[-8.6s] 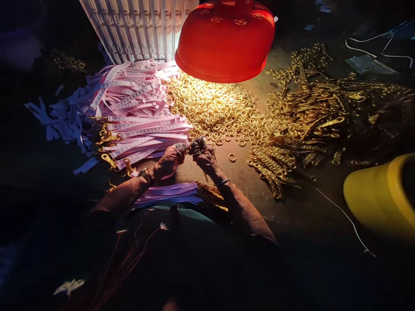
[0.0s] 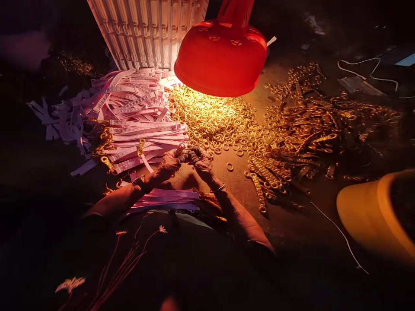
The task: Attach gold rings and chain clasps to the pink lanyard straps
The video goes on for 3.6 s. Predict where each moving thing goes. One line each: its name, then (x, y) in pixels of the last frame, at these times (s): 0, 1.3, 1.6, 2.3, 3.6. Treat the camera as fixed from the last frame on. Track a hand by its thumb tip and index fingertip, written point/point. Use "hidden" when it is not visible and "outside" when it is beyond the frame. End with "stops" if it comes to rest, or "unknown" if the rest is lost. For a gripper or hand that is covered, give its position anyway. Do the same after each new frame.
pink lanyard strap with gold clasp: hidden (147, 170) (147, 168) (147, 164) (166, 178)
gold chain: hidden hidden hidden (214, 158) (189, 164)
small metal pliers: (194, 155) (198, 161) (198, 161) (214, 141) (194, 165)
right hand: (187, 153)/(183, 152) (193, 156)/(193, 160) (191, 160)/(194, 164) (211, 135)/(214, 139) (186, 171)/(191, 168)

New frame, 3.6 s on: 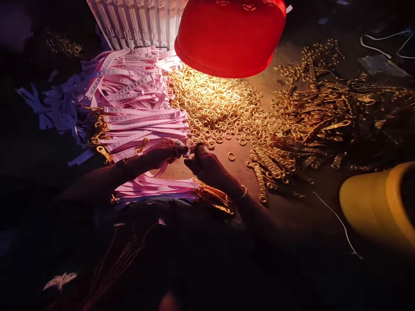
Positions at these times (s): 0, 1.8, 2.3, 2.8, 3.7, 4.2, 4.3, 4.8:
pink lanyard strap with gold clasp: (162, 168) (131, 183) (153, 179) (153, 179) (153, 179) (153, 179) (153, 179) hidden
pink lanyard strap with gold clasp: hidden hidden hidden (141, 133) (139, 147) stops
gold chain: (188, 153) (211, 187) (216, 181) hidden hidden hidden hidden hidden
gold chain: (261, 183) (261, 183) (261, 183) (208, 156) (180, 142) (175, 143) (172, 145) (179, 146)
small gold ring: hidden hidden hidden hidden hidden hidden (209, 96) (195, 139)
small metal pliers: (194, 154) (238, 173) (231, 168) (224, 164) hidden hidden hidden (205, 134)
left hand: (192, 150)/(180, 156) (157, 175)/(158, 172) (172, 135)/(172, 140) (176, 132)/(179, 132) (185, 153)/(183, 154) (184, 153)/(182, 157) (183, 152)/(181, 157) (190, 148)/(187, 151)
right hand: (186, 160)/(190, 157) (219, 179)/(222, 173) unknown

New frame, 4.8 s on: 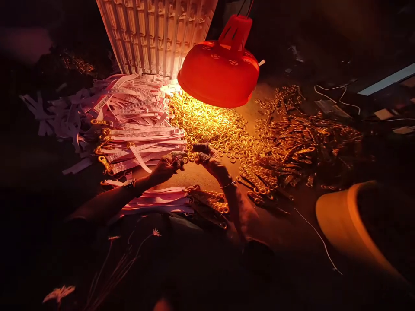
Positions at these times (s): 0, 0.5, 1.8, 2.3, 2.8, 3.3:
small gold ring: (192, 154) (184, 159) hidden hidden hidden hidden
small metal pliers: (202, 150) (192, 161) (193, 161) (207, 148) (190, 161) (190, 156)
left hand: (189, 162)/(185, 164) (189, 162)/(188, 164) (186, 160)/(178, 163) (179, 152)/(178, 159) (185, 155)/(178, 162) (187, 160)/(181, 165)
right hand: (197, 153)/(194, 148) (186, 160)/(186, 155) (186, 162)/(185, 163) (204, 142)/(206, 145) (185, 154)/(187, 160) (185, 151)/(188, 156)

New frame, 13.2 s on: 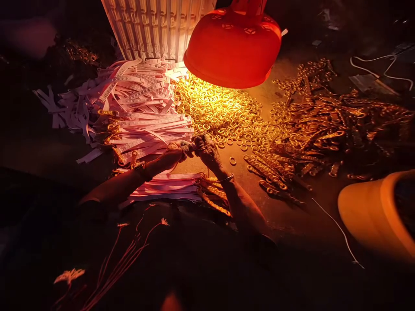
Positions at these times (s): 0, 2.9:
pink lanyard strap with gold clasp: (162, 143) (146, 156)
left hand: (195, 148)/(190, 152) (191, 162)/(190, 162)

